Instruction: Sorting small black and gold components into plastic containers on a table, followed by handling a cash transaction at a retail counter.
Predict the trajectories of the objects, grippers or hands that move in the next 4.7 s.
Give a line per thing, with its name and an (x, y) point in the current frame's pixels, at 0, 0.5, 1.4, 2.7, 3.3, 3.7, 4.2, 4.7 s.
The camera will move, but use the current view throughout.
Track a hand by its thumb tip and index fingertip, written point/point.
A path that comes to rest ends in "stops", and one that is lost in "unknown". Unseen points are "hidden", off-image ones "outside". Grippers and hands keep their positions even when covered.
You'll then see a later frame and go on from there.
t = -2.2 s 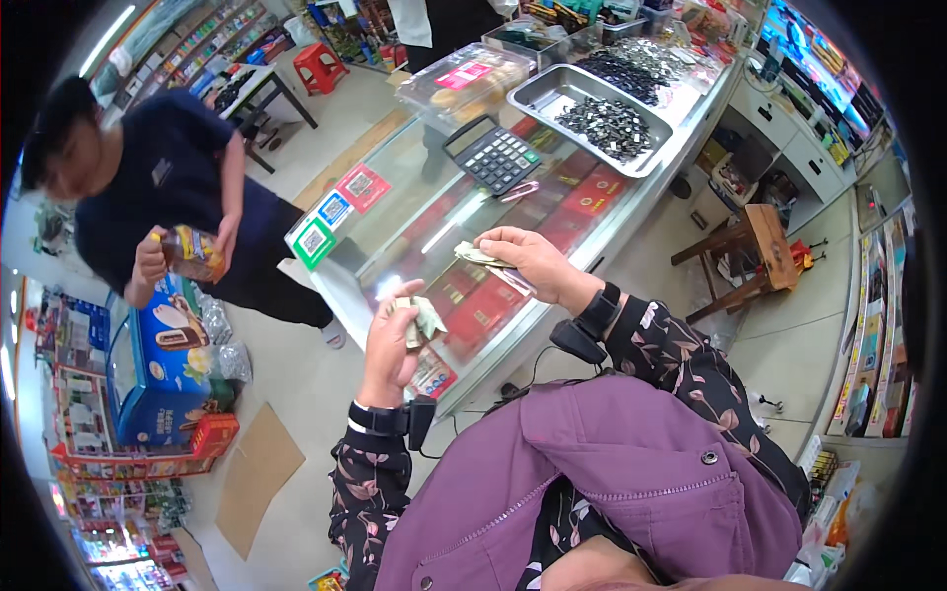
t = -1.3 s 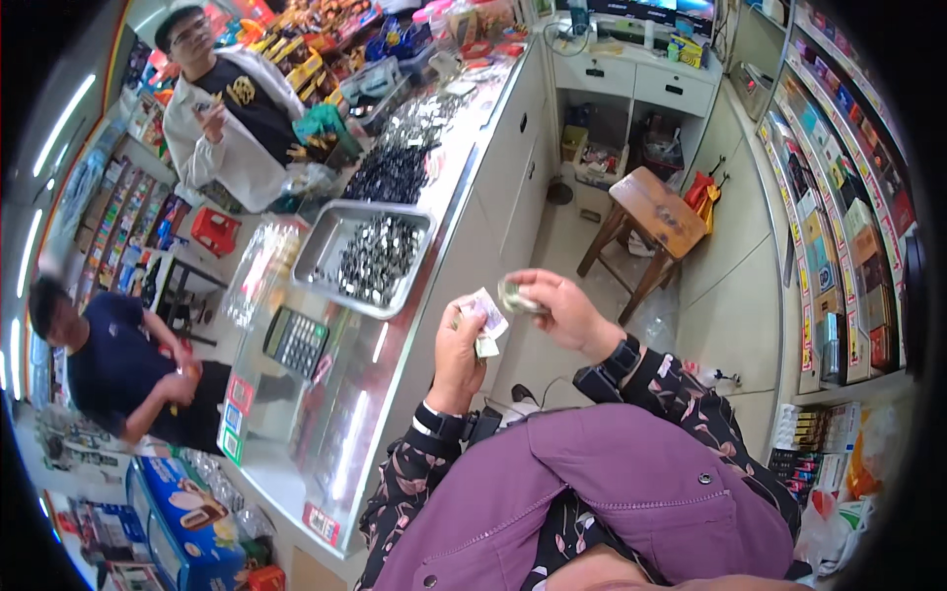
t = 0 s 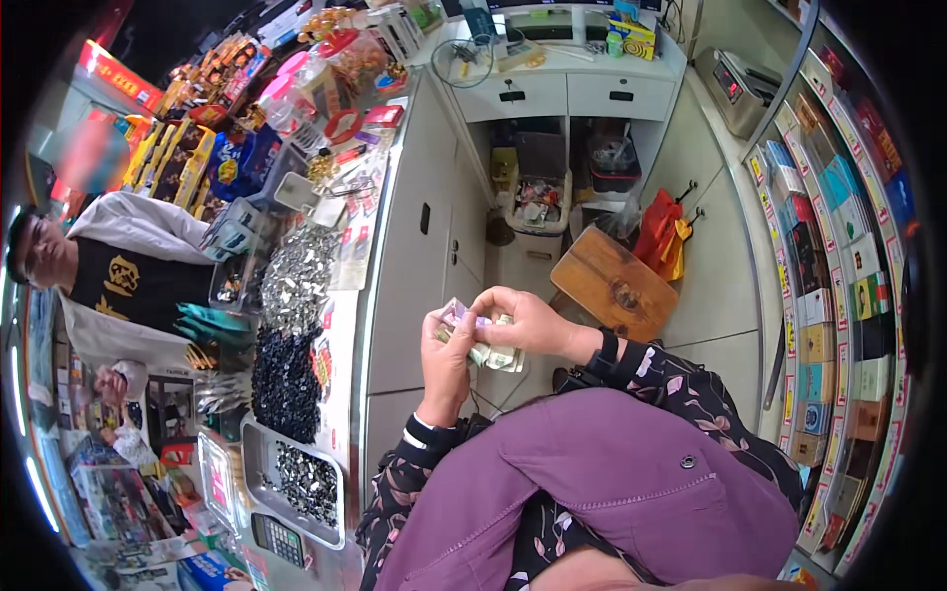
folded green banknotes: (476, 350) (463, 295) (538, 179) (527, 115) (540, 103) (549, 107) (573, 103) (592, 96)
purple and green banknotes: (462, 319) (471, 246) (575, 137) (609, 105) (637, 108) (594, 75) stops
white drawer with black handle: (621, 96) (621, 96) (621, 96) (621, 91) (619, 71) stops
left hand: (464, 316)/(458, 307) (468, 261)/(463, 255) (554, 164)/(551, 167) (533, 100)/(539, 105) (543, 96)/(551, 97) (549, 101)/(554, 101) (568, 102)/(572, 101) (578, 76)/(590, 87)
right hand: (475, 332)/(474, 318) (500, 231)/(493, 236) (602, 132)/(600, 137) (633, 118)/(629, 123) (666, 129)/(667, 135) (624, 104)/(635, 110) (577, 99)/(578, 102) (617, 106)/(626, 108)

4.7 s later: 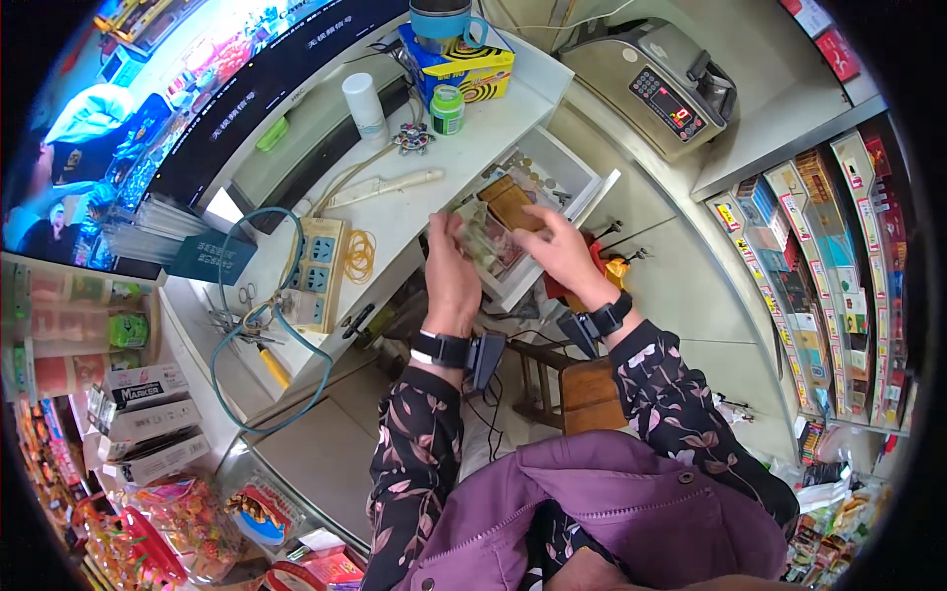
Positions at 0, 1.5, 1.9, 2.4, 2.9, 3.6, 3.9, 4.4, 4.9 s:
left hand: (436, 222)/(449, 212) (524, 314)/(533, 306) (609, 419)/(610, 407) (629, 519)/(624, 503) (641, 555)/(627, 545) outside unknown
right hand: (524, 231)/(526, 215) (510, 305)/(501, 300) (587, 380)/(569, 371) (623, 442)/(602, 435) (640, 530)/(624, 526) (650, 525)/(641, 520) (656, 532)/(649, 525) (652, 565)/(645, 559) (647, 561)/(638, 558)

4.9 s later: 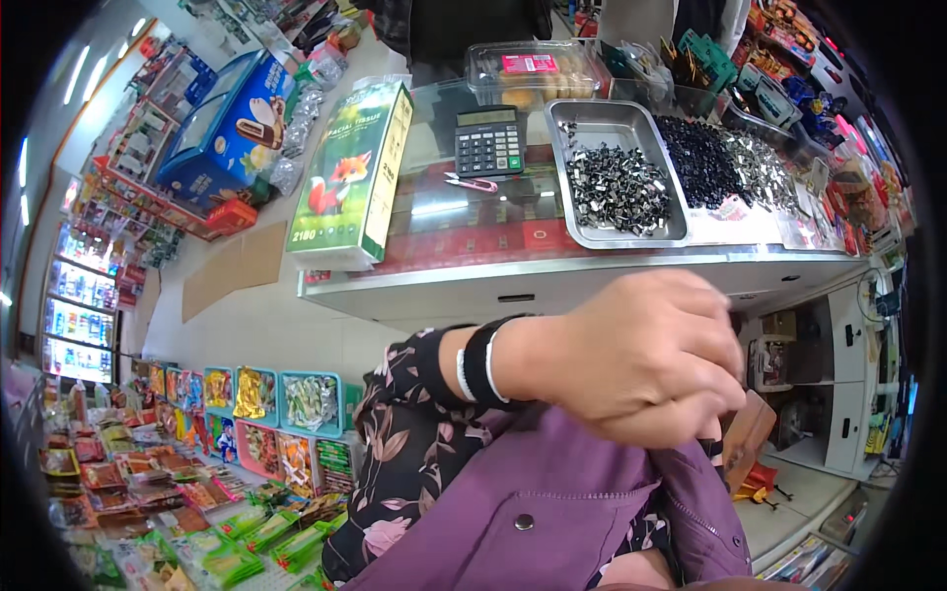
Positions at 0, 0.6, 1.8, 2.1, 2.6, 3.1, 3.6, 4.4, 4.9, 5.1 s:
left hand: (702, 410)/(716, 401) (550, 370)/(588, 365) (211, 520)/(229, 527) (198, 522)/(210, 532) (288, 362)/(297, 356) (477, 280)/(477, 278) (484, 270)/(478, 282) (473, 269)/(475, 271) (485, 312)/(498, 305) (487, 319)/(504, 312)
right hand: (666, 377)/(663, 371) (654, 365)/(651, 356) (598, 356)/(601, 346) (600, 355)/(602, 345) (597, 357)/(600, 348) (620, 384)/(621, 383) (637, 358)/(637, 358) (587, 446)/(578, 451) (558, 481)/(550, 482) (562, 485)/(554, 487)

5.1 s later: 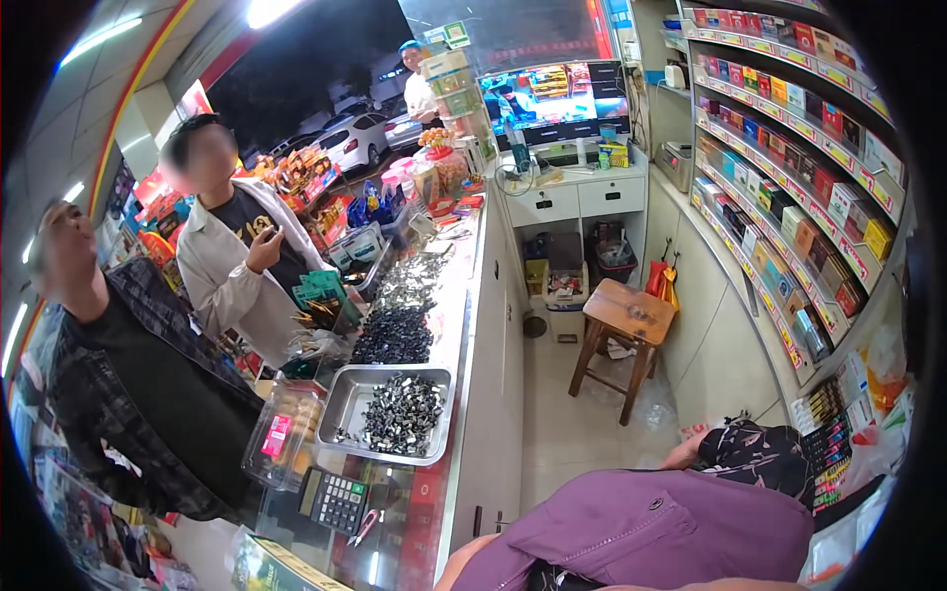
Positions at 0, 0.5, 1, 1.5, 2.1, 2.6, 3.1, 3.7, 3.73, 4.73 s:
left hand: (486, 545)/(483, 532) (492, 545)/(490, 528) (478, 534)/(472, 523) (453, 519)/(458, 519) (450, 510)/(452, 503) (435, 540)/(431, 529) (440, 538)/(437, 527) (439, 543)/(436, 533) (440, 540)/(436, 530) (603, 382)/(607, 377)
right hand: (659, 476)/(662, 483) (647, 468)/(644, 474) (637, 448)/(638, 452) (587, 417)/(584, 417) (537, 420)/(530, 418) (522, 453)/(515, 449) (516, 467)/(510, 462) (520, 467)/(513, 463) (521, 462)/(514, 458) (761, 183)/(747, 168)

